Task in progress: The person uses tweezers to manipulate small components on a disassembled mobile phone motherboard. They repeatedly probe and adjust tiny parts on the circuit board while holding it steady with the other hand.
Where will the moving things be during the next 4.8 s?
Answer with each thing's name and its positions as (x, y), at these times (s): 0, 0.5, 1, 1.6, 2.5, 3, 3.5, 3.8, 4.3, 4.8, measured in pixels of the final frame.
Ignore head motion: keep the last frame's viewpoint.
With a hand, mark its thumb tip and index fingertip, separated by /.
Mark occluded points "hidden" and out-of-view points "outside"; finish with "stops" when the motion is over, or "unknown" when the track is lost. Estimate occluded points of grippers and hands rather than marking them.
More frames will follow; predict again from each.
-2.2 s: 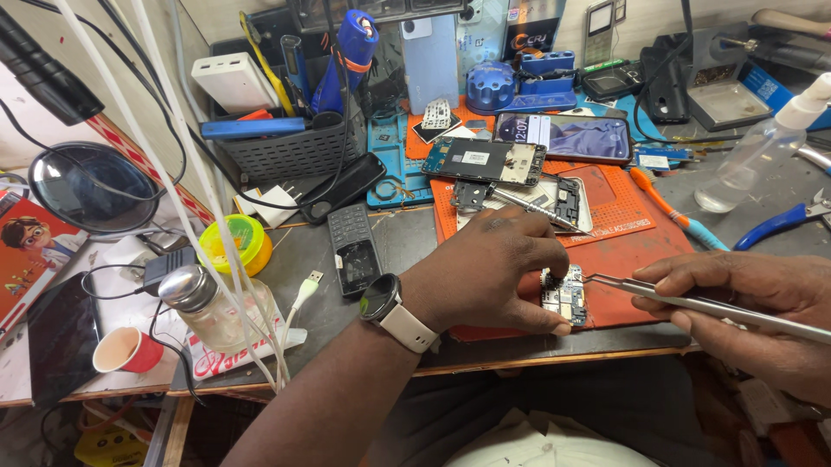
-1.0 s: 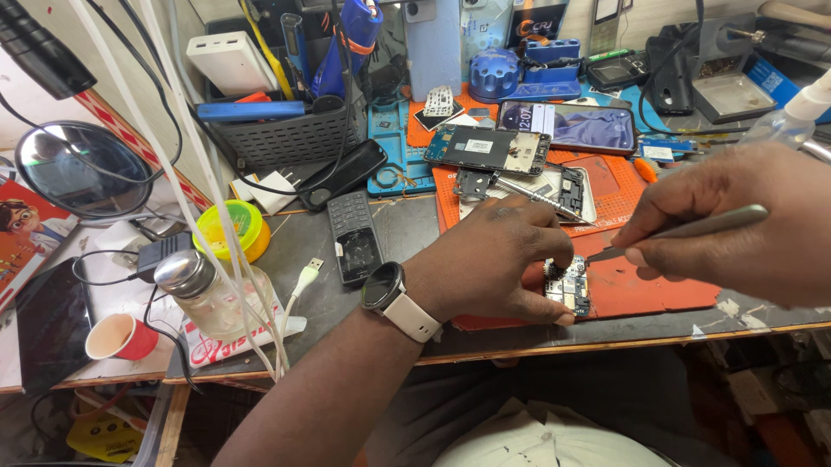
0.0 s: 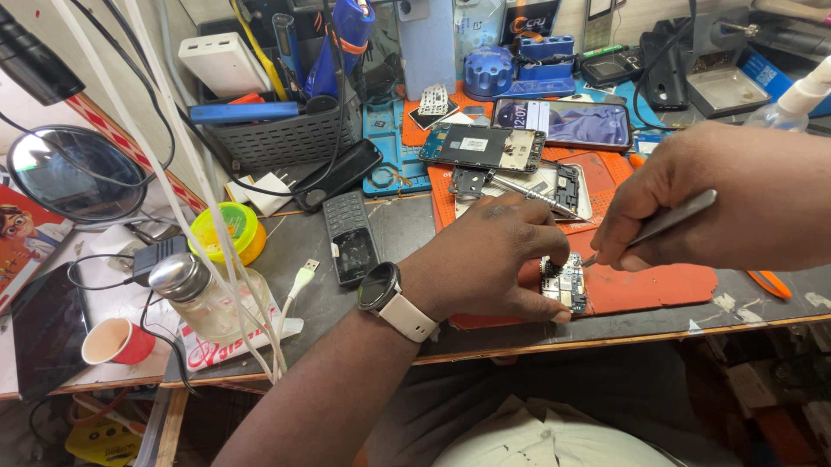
curved metal tweezers: (653, 228) (731, 259) (745, 293) (715, 349) (740, 258) (719, 272) (723, 271) (723, 267) (721, 263) (717, 241)
left hand: (563, 326)/(552, 269) (561, 323)/(550, 265) (576, 301)/(580, 236) (590, 271)/(587, 252) (564, 323)/(575, 246) (565, 326)/(570, 249) stops
right hand: (626, 271)/(612, 265) (715, 273)/(694, 253) (748, 298)/(741, 281) (674, 321)/(664, 288) (680, 266)/(669, 253) (664, 280)/(651, 269) (664, 284)/(648, 270) (665, 279)/(649, 268) (665, 274)/(654, 265) (656, 265)/(653, 259)

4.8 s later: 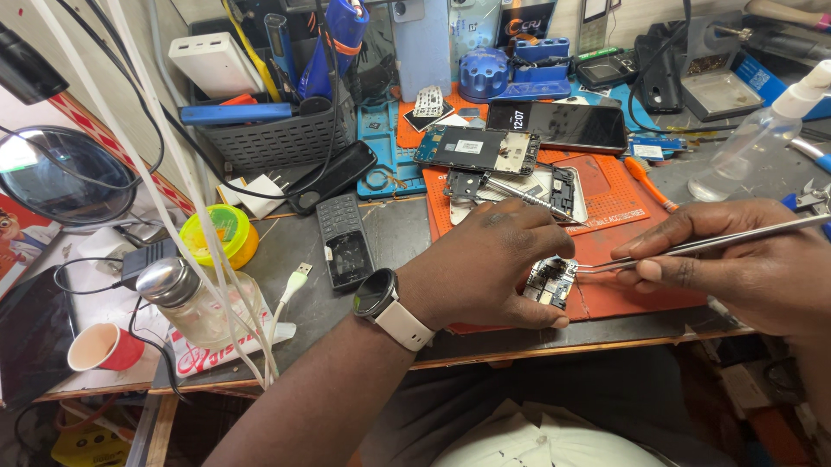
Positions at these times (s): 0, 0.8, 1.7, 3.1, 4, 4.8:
curved metal tweezers: (710, 243) (708, 233) (670, 199) (701, 225) (716, 259) (714, 262)
left hand: (561, 327)/(563, 258) (564, 328)/(564, 255) (563, 330)/(567, 250) (563, 328)/(583, 196) stops
right hand: (650, 267)/(647, 261) (642, 267)/(643, 256) (612, 254)/(615, 242) (647, 263)/(634, 245) (667, 273)/(652, 259) (658, 276)/(644, 268)

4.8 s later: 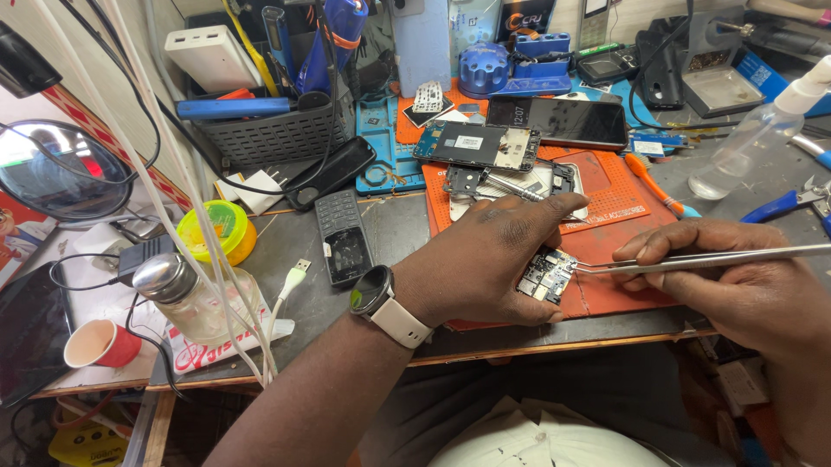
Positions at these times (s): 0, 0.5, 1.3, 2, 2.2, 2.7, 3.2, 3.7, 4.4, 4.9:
curved metal tweezers: (712, 259) (711, 259) (684, 211) (632, 189) (623, 192) (628, 204) (633, 206) (667, 216) (723, 249) (707, 260)
left hand: (552, 316)/(580, 199) (551, 318)/(580, 199) (552, 314)/(579, 200) (554, 320)/(576, 194) (557, 325)/(572, 190) (554, 323)/(570, 184) (553, 322)/(574, 180) (554, 321)/(575, 180) (556, 319)/(581, 213) (556, 320)/(581, 205)
right hand: (655, 274)/(642, 266) (653, 275)/(644, 262) (630, 257)/(630, 243) (604, 244)/(592, 238) (609, 241)/(595, 241) (605, 244)/(598, 256) (606, 242)/(606, 259) (638, 254)/(657, 261) (673, 260)/(663, 245) (653, 272)/(647, 261)

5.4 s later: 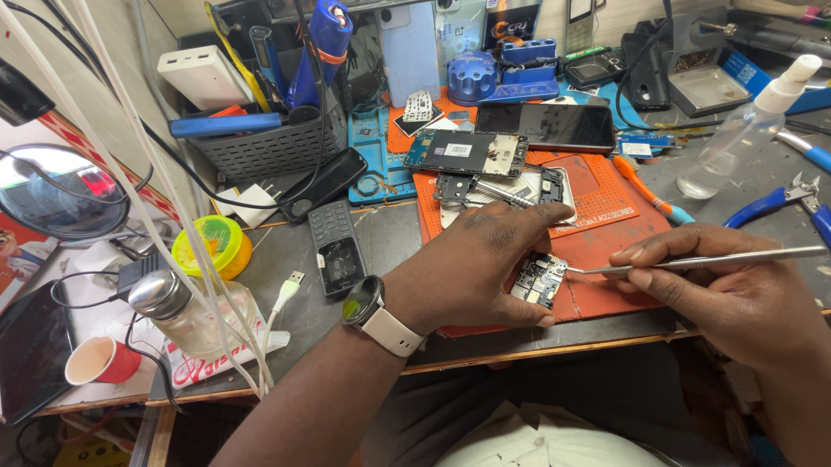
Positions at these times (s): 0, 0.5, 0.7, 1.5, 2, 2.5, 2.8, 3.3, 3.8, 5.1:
curved metal tweezers: (699, 262) (708, 270) (706, 277) (692, 296) (706, 296) (697, 305) (693, 306) (702, 307) (729, 261) (680, 270)
left hand: (550, 325)/(566, 210) (546, 323)/(567, 211) (548, 323)/(567, 210) (550, 325)/(569, 210) (549, 327)/(568, 211) (548, 326)/(567, 210) (552, 328)/(570, 212) (549, 331)/(553, 269) (548, 330)/(548, 268) (550, 279)/(552, 242)
right hand: (643, 275)/(636, 263) (645, 271)/(637, 259) (642, 284)/(637, 271) (623, 285)/(622, 264) (625, 289)/(626, 273) (623, 297)/(624, 280) (620, 298)/(620, 279) (620, 295)/(624, 279) (674, 256)/(661, 232) (621, 274)/(618, 254)

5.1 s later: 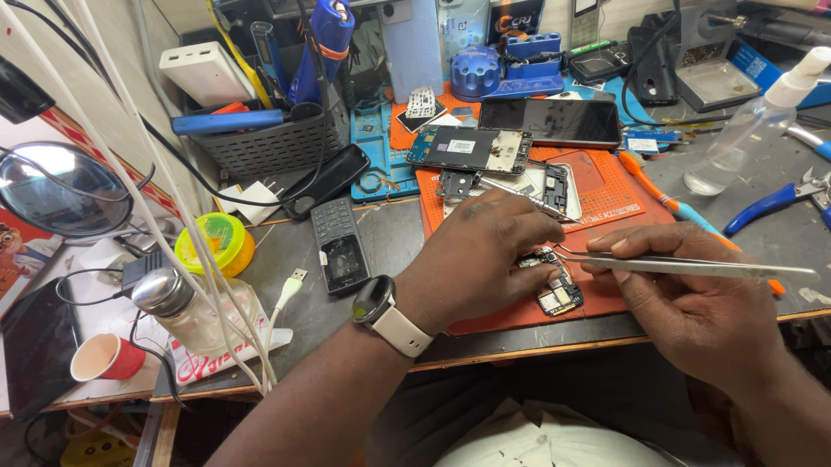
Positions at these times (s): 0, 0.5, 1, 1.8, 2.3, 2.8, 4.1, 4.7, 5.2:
curved metal tweezers: (686, 267) (682, 221) (688, 283) (682, 261) (677, 262) (674, 267) (669, 262) (654, 278) (666, 258)
left hand: (554, 276)/(556, 239) (551, 252)/(554, 244) (555, 262)/(552, 254) (535, 254)/(532, 243) (537, 259)/(530, 247) (536, 260)/(531, 245) (534, 266)/(543, 256) (534, 262)/(538, 244) (536, 277)/(527, 242)
right hand: (625, 271)/(623, 251) (648, 245)/(643, 210) (648, 276)/(650, 253) (654, 265)/(646, 256) (646, 270)/(640, 261) (644, 278)/(639, 264) (636, 269)/(630, 259) (624, 281)/(613, 267) (638, 264)/(633, 254)

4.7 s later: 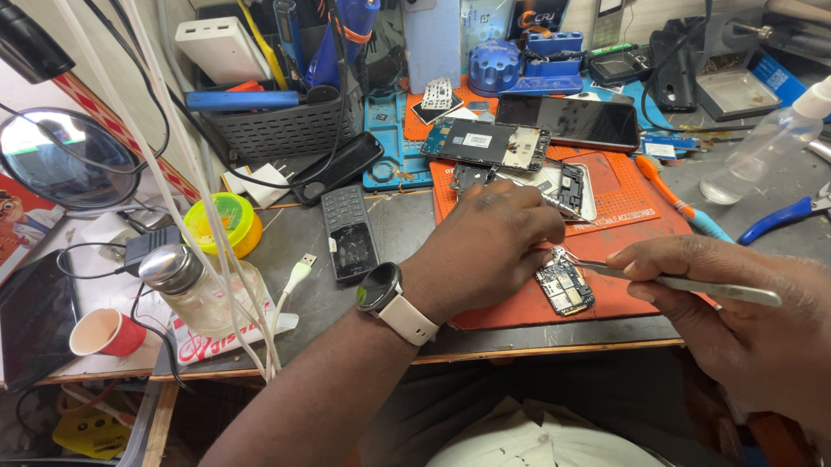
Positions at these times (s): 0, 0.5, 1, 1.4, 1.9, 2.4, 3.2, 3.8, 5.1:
curved metal tweezers: (675, 283) (688, 264) (693, 266) (681, 290) (679, 298) (675, 302) (716, 272) (716, 282) (701, 296)
left hand: (551, 260)/(557, 242) (553, 275)/(545, 239) (556, 277)/(537, 244) (556, 278)/(535, 245) (557, 277)/(535, 247) (557, 277)/(535, 248) (558, 280)/(537, 251) (558, 290)/(532, 260) (539, 259)/(524, 241)
right hand: (644, 284)/(633, 269) (658, 268)/(653, 257) (663, 267)/(659, 259) (654, 289)/(640, 274) (648, 296)/(639, 280) (654, 300)/(636, 277) (684, 280)/(704, 254) (679, 285)/(698, 263) (657, 282)/(659, 273)

